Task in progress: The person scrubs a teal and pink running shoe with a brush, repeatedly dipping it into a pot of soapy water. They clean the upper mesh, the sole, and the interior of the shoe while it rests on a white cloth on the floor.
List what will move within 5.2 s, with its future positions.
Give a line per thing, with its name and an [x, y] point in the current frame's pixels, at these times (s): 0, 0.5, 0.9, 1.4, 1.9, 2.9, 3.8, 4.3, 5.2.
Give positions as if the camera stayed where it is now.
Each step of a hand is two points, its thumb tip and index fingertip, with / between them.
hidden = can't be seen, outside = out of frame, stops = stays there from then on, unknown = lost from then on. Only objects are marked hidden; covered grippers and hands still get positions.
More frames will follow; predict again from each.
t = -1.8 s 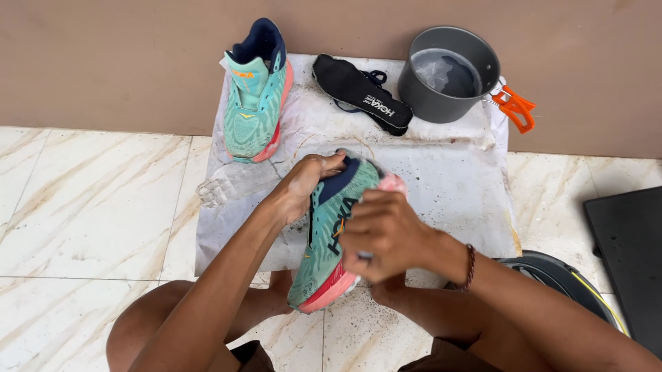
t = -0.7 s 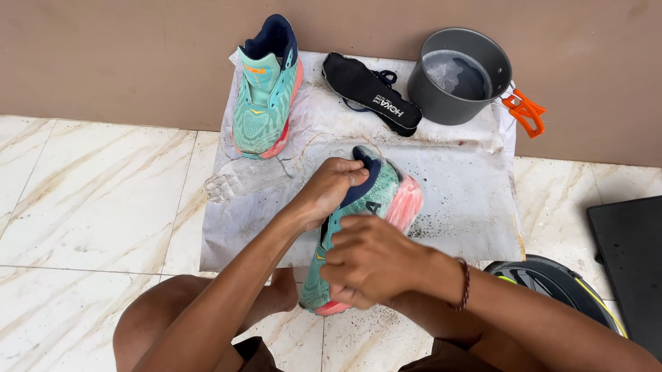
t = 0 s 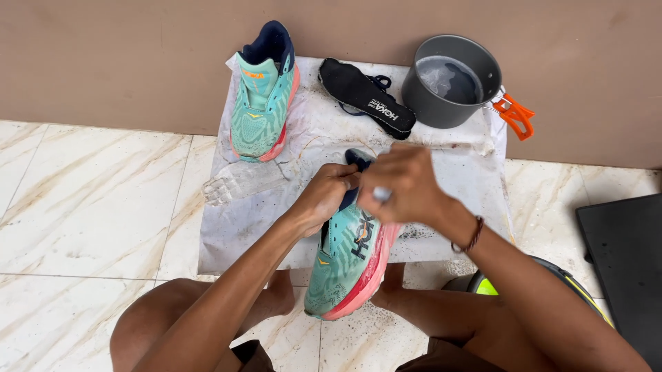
grey scrub brush with white bristles: [384, 192] [381, 212] [373, 258] [393, 204] [395, 182] [382, 214] [370, 268] [372, 250] [398, 159]
left hand: [361, 177]/[363, 167] [363, 177]/[369, 167] [357, 174]/[366, 168] [356, 175]/[359, 169] [352, 172]/[360, 172] [345, 205]/[347, 176] [343, 203]/[347, 174] [346, 203]/[353, 175] [376, 220]/[375, 183]
right hand: [364, 186]/[378, 200] [359, 204]/[375, 218] [355, 249]/[373, 260] [373, 199]/[389, 214] [382, 173]/[403, 190] [359, 209]/[378, 221] [352, 275]/[364, 279] [346, 248]/[365, 252] [385, 155]/[401, 146]

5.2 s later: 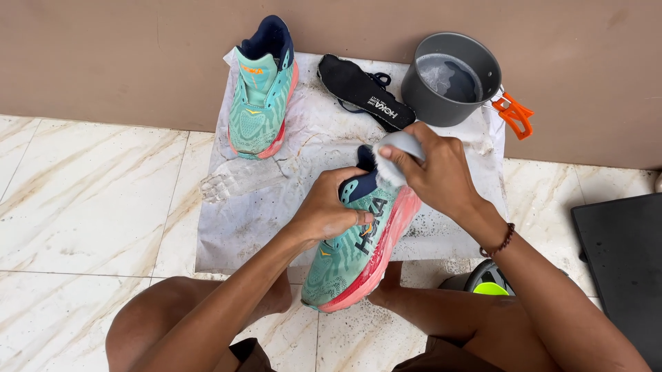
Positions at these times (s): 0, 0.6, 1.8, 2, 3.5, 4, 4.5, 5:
teal and pink running shoe: [360, 234] [362, 234] [359, 247] [364, 244] [360, 240] [356, 243] [348, 234] [350, 233]
grey scrub brush with white bristles: [397, 157] [399, 155] [371, 181] [379, 156] [412, 161] [413, 203] [391, 227] [399, 208]
left hand: [375, 219]/[374, 182] [373, 221]/[369, 178] [376, 231]/[368, 200] [375, 232]/[367, 202] [358, 249]/[373, 214] [366, 247]/[378, 210] [366, 187]/[361, 167] [362, 178]/[361, 164]
right hand: [385, 153]/[401, 144] [393, 140]/[403, 145] [363, 161]/[379, 172] [375, 129]/[392, 140] [403, 147]/[407, 154] [386, 202]/[406, 219] [365, 231]/[387, 239] [379, 208]/[394, 220]

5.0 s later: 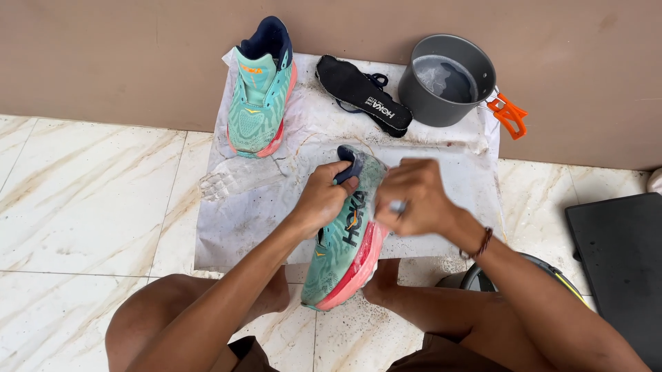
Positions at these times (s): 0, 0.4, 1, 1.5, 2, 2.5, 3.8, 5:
grey scrub brush with white bristles: [396, 205] [391, 216] [371, 260] [369, 276] [366, 294] [380, 225] [375, 240] [405, 172]
left hand: [359, 175]/[359, 162] [360, 174]/[360, 162] [348, 171]/[342, 159] [340, 172]/[337, 160] [341, 176]/[340, 161] [344, 177]/[340, 165] [342, 172]/[346, 166] [356, 178]/[352, 164]
right hand: [377, 204]/[392, 216] [370, 216]/[383, 227] [352, 262]/[359, 271] [334, 309]/[353, 317] [358, 294]/[370, 299] [355, 228]/[373, 236] [347, 247]/[370, 254] [395, 160]/[417, 174]

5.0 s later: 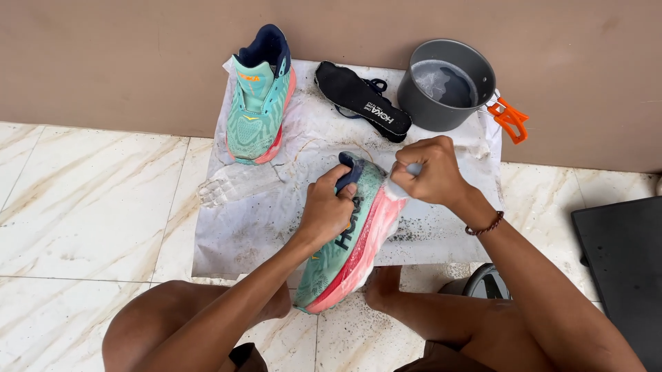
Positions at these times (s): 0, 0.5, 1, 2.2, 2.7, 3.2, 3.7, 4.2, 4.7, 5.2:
teal and pink running shoe: [352, 234] [351, 236] [345, 236] [347, 235] [357, 220] [357, 211] [356, 214] stops
grey scrub brush with white bristles: [403, 178] [402, 192] [389, 210] [398, 190] [356, 292] [358, 282] [361, 273] [374, 224] [362, 270] [352, 274]
left hand: [354, 184]/[351, 170] [363, 190]/[361, 175] [360, 187]/[358, 171] [354, 186]/[354, 176] [349, 174]/[355, 175] [346, 162]/[347, 172] [344, 163]/[351, 167] [346, 165]/[342, 157] [338, 166]/[339, 174] [334, 166]/[338, 174]
right hand: [393, 165]/[415, 180] [390, 187]/[408, 198] [372, 213]/[387, 221] [378, 188]/[394, 201] [343, 285]/[362, 293] [343, 303]/[356, 312] [341, 262]/[362, 274] [357, 217]/[380, 230] [363, 262]/[369, 274] [323, 306]/[336, 324]

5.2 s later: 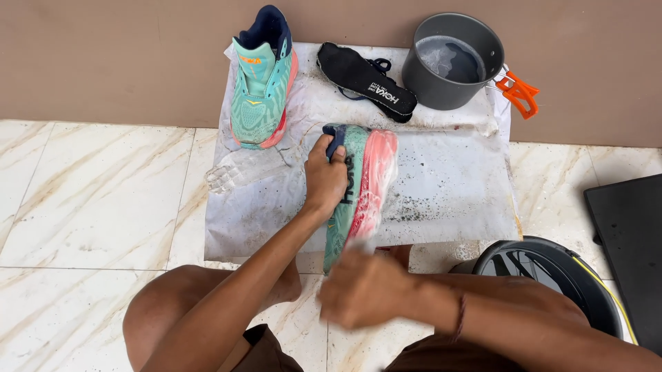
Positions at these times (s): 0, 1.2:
grey scrub brush with white bristles: [359, 253] [347, 261]
right hand: [331, 285]/[344, 302] [328, 327]/[341, 322]

